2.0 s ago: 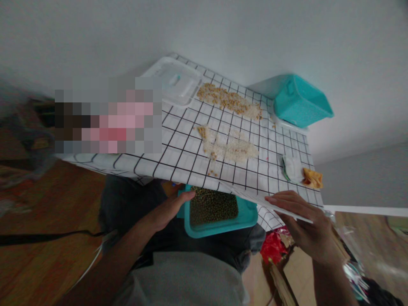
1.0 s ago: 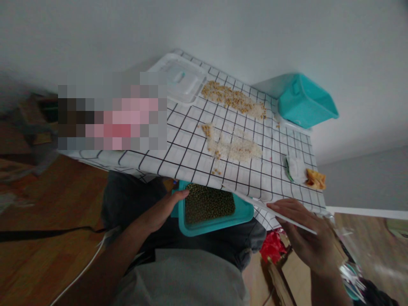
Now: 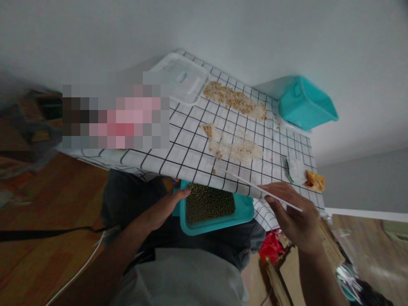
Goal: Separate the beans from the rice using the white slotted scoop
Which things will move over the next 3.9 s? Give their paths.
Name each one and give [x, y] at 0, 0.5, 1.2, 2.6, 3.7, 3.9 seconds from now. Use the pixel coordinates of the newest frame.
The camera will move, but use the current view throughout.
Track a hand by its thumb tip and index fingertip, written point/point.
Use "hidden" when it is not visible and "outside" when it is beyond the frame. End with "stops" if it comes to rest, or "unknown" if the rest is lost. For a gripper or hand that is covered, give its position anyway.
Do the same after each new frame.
white slotted scoop: [257, 190] [257, 190] [256, 190] [261, 164] [263, 153] [265, 163]
right hand: [268, 201]/[262, 191] [268, 202]/[261, 191] [268, 201]/[261, 193] [274, 171]/[270, 169] [276, 164]/[272, 160] [276, 170]/[271, 166]

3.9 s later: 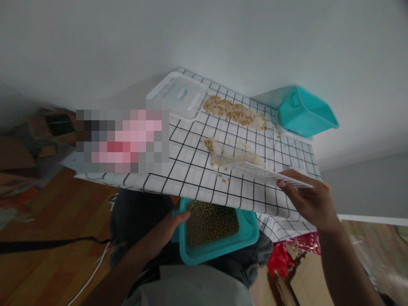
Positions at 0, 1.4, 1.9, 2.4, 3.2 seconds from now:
white slotted scoop: [268, 177] [255, 209] [267, 182] [267, 189] [255, 202]
right hand: [280, 185]/[274, 180] [273, 220]/[262, 208] [278, 192]/[273, 187] [277, 198]/[272, 191] [276, 216]/[269, 206]

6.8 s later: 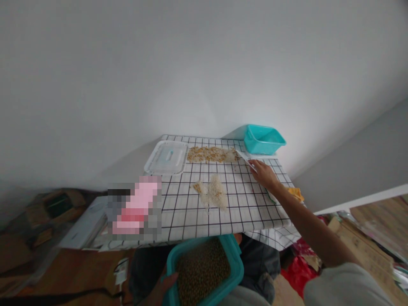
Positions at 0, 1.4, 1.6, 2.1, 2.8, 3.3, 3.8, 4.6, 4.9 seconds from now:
white slotted scoop: [246, 161] [248, 162] [246, 175] [229, 189] [234, 181] [234, 187] [244, 185] [254, 195] [260, 199]
teal container of green beans: hidden [205, 274] [205, 274] [208, 275] [217, 270] [220, 266] [223, 266] [231, 263] [235, 258]
right hand: [251, 168]/[248, 163] [253, 169]/[250, 166] [253, 182]/[249, 176] [238, 200]/[233, 195] [243, 185]/[239, 183] [243, 190]/[240, 188] [251, 186]/[248, 186] [263, 196]/[259, 193] [270, 203]/[266, 200]

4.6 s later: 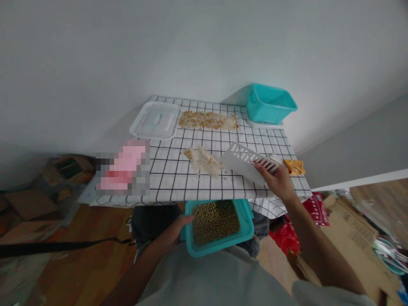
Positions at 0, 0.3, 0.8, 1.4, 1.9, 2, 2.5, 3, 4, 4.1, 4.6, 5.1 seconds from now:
white slotted scoop: [249, 164] [255, 169] [255, 175] [248, 188] [243, 156] [240, 155] [250, 160] [256, 175] [237, 184] [236, 180] [227, 179] [243, 157]
teal container of green beans: [218, 224] [223, 221] [226, 218] [224, 218] [217, 218] [215, 219] [212, 219] [221, 216] [211, 216] stops
left hand: [196, 215]/[204, 214] [201, 211]/[208, 207] [205, 208]/[210, 202] [201, 207]/[207, 203] [195, 209]/[203, 206] [193, 209]/[200, 206] [188, 210]/[197, 208] [198, 207]/[204, 203] [187, 206]/[195, 204] stops
right hand: [258, 165]/[254, 163] [265, 172]/[261, 169] [265, 178]/[262, 175] [259, 192]/[255, 189] [253, 159]/[249, 157] [250, 157]/[247, 155] [260, 162]/[257, 159] [265, 178]/[263, 174] [247, 187]/[242, 183] [245, 183]/[241, 180] [237, 182]/[234, 179] [253, 162]/[250, 158]

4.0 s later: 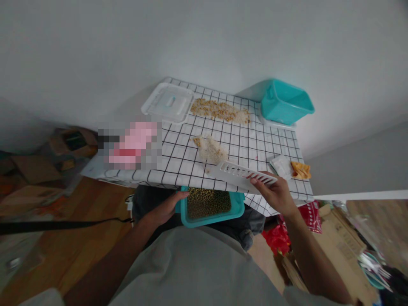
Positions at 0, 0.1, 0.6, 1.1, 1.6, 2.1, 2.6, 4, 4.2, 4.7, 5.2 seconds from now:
white slotted scoop: [243, 178] [243, 174] [234, 172] [253, 152] [240, 145] [242, 156] [240, 159] [244, 182] [254, 174] [253, 180] [251, 175]
right hand: [253, 181]/[249, 178] [252, 178]/[248, 175] [244, 176]/[241, 172] [263, 158]/[260, 154] [252, 146]/[248, 144] [252, 157]/[248, 155] [252, 161]/[248, 159] [254, 184]/[250, 180] [265, 177]/[261, 173] [264, 184]/[259, 179] [259, 180]/[254, 176]

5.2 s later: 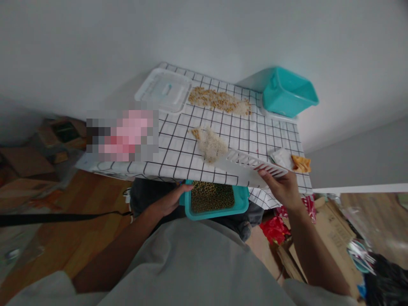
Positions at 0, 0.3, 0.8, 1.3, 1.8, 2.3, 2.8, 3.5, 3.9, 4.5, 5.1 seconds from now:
white slotted scoop: [251, 168] [239, 159] [242, 165] [241, 171] [247, 161] [228, 149] [226, 124] [208, 123] [214, 123] [198, 138] [199, 149]
teal container of green beans: [215, 199] [214, 199] [214, 199] [214, 198] [211, 200] [199, 199] [198, 199] [197, 198] [193, 197] [190, 198] [194, 199]
left hand: [194, 186]/[201, 186] [193, 186]/[200, 187] [193, 186]/[199, 188] [193, 186]/[199, 187] [190, 186]/[197, 186] [176, 186]/[186, 186] [174, 187]/[185, 185] [175, 186]/[184, 184] [171, 184]/[179, 185] [169, 183]/[177, 183] [174, 183]/[181, 184]
right hand: [260, 173]/[255, 169] [250, 164]/[246, 160] [251, 170]/[247, 166] [251, 176]/[246, 171] [256, 170]/[252, 165] [239, 149]/[234, 147] [237, 123]/[233, 122] [219, 122]/[215, 122] [224, 124]/[221, 122] [207, 144]/[205, 140] [210, 155]/[204, 149]

